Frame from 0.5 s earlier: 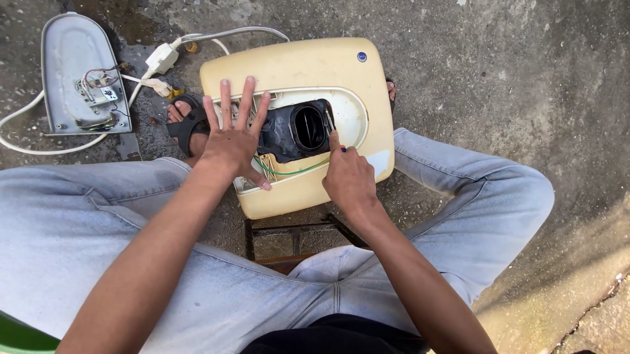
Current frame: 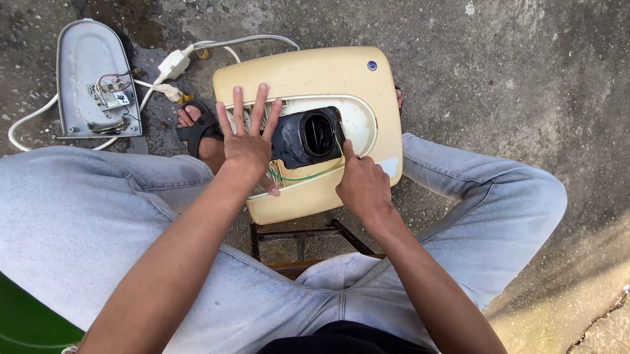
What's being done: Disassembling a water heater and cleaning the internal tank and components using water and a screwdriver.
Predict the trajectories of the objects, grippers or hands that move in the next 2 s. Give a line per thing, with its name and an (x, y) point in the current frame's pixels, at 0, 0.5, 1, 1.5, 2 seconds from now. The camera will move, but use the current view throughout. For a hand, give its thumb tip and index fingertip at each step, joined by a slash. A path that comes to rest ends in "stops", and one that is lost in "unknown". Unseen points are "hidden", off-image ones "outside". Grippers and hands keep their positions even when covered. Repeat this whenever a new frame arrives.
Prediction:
left hand: (265, 186)/(280, 98) (242, 164)/(283, 96) (249, 171)/(284, 93) (274, 190)/(281, 96) (267, 181)/(284, 95)

